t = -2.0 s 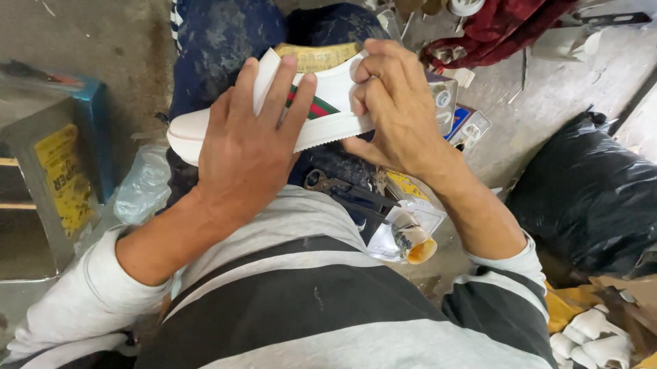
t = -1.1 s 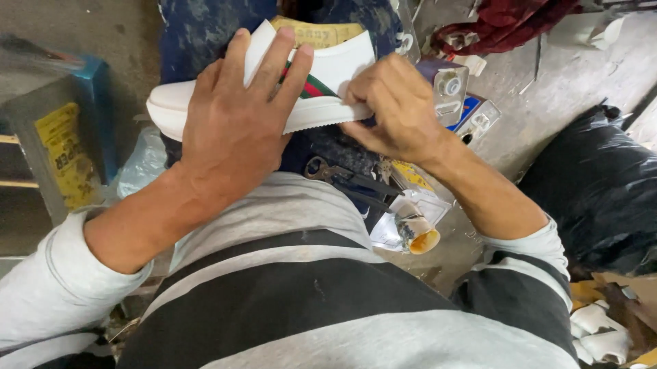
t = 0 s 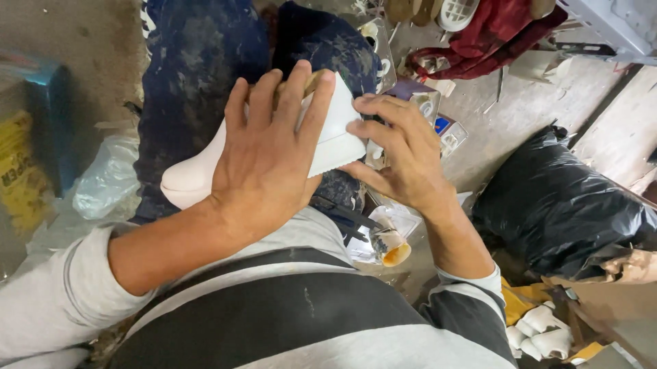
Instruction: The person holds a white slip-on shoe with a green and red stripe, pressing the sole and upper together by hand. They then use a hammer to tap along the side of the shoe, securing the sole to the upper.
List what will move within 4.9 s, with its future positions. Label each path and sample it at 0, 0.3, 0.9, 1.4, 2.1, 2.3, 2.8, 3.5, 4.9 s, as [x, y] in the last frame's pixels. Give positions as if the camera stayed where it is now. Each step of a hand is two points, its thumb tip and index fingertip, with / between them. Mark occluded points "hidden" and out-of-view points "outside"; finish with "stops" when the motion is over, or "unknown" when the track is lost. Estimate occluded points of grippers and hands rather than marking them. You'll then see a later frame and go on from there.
white slip-on shoe with green and red stripe: [275, 144] [270, 148] [282, 148] [279, 157] [297, 71] [292, 57] [300, 77] [289, 79] [278, 240]
cobbler's hammer with wooden handle: hidden hidden hidden outside outside outside [504, 173] [321, 187] hidden
dark metal pincers: [347, 218] [347, 218] [347, 218] [318, 192] outside outside hidden hidden hidden
left hand: [317, 162]/[326, 79] [312, 164]/[334, 85] [327, 193]/[312, 80] [269, 173]/[252, 104] [269, 67]/[256, 9] [264, 44]/outside [311, 85]/[247, 25] [273, 56]/[258, 34] [281, 224]/[266, 166]
right hand: [341, 164]/[355, 124] [338, 163]/[361, 140] [334, 187]/[356, 85] [323, 202]/[340, 194] outside outside [541, 167]/[537, 114] [317, 205]/[330, 193] [305, 344]/[316, 307]

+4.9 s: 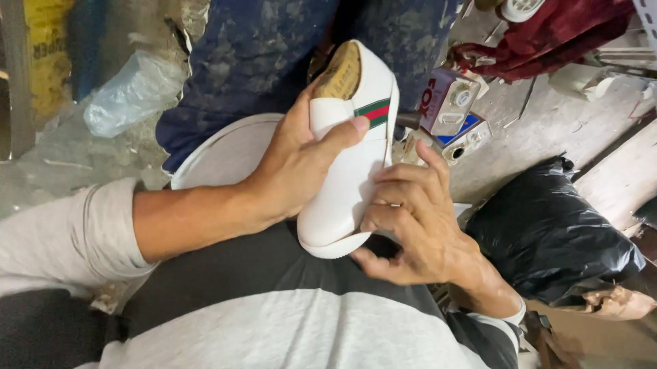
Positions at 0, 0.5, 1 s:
right hand: [355, 257]/[371, 224] [361, 243]/[378, 231] [413, 221]/[460, 145]

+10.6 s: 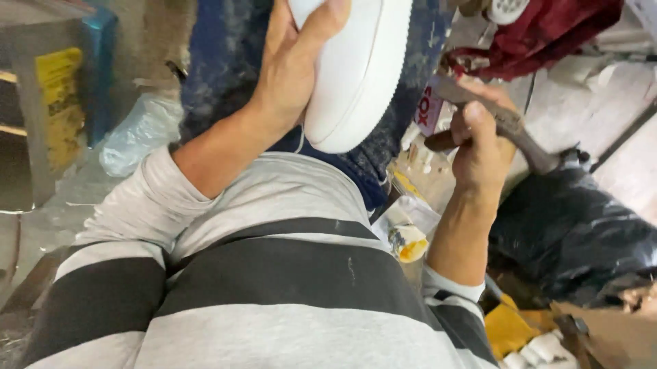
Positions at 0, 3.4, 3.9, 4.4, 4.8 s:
cobbler's hammer with wooden handle: [491, 121] [460, 64] [444, 90] [470, 40] [448, 80]
right hand: [475, 106]/[466, 88] [391, 63]/[396, 57] [399, 79]/[411, 52] [399, 53]/[397, 42] [399, 63]/[409, 41]

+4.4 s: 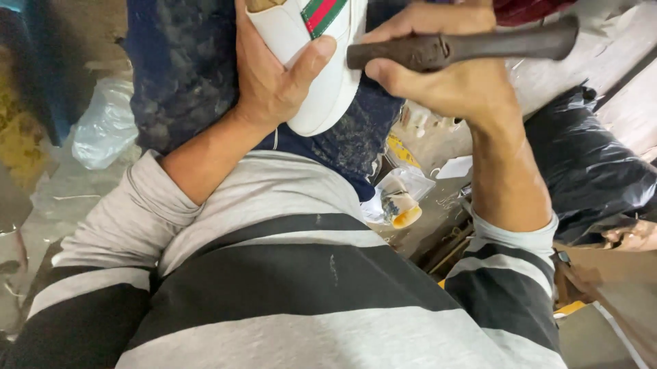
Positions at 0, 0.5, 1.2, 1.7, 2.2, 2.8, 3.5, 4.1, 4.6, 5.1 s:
white slip-on shoe with green and red stripe: [320, 36] [313, 41] [303, 74] [348, 286] [346, 143] [334, 46] [325, 44] [328, 42] [327, 43] [333, 51]
cobbler's hammer with wooden handle: [452, 48] [426, 98] [485, 112] [416, 164] [422, 161] [427, 155] [424, 141] [431, 129] [440, 119] [459, 98]
left hand: [327, 47]/outside [325, 53]/outside [286, 67]/outside [350, 355]/[361, 204] [353, 164]/[304, 59] [336, 32]/outside [333, 36]/outside [336, 40]/outside [340, 37]/outside [338, 36]/outside
right hand: [366, 66]/[364, 49] [368, 78]/[379, 46] [432, 102]/[426, 89] [361, 148]/[367, 145] [374, 144]/[377, 134] [388, 137]/[400, 107] [377, 123]/[386, 99] [379, 117]/[390, 86] [378, 105]/[386, 83] [377, 98]/[385, 80]

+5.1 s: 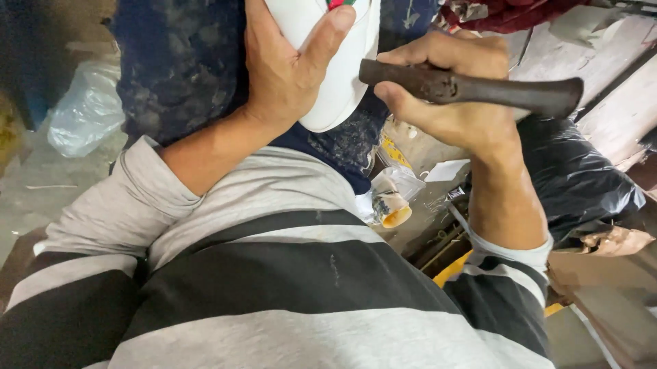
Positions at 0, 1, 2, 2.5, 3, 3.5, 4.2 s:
white slip-on shoe with green and red stripe: [334, 36] hidden [314, 67] [307, 64] hidden hidden [316, 60]
cobbler's hammer with wooden handle: [462, 87] [462, 59] [393, 137] [401, 104] [409, 125] [424, 82] [448, 36]
right hand: [378, 85]/[386, 67] [381, 61]/[381, 53] [348, 119]/[363, 90] [339, 93]/[345, 78] [361, 105]/[375, 72] [357, 71]/[360, 54] [364, 42]/[364, 31]

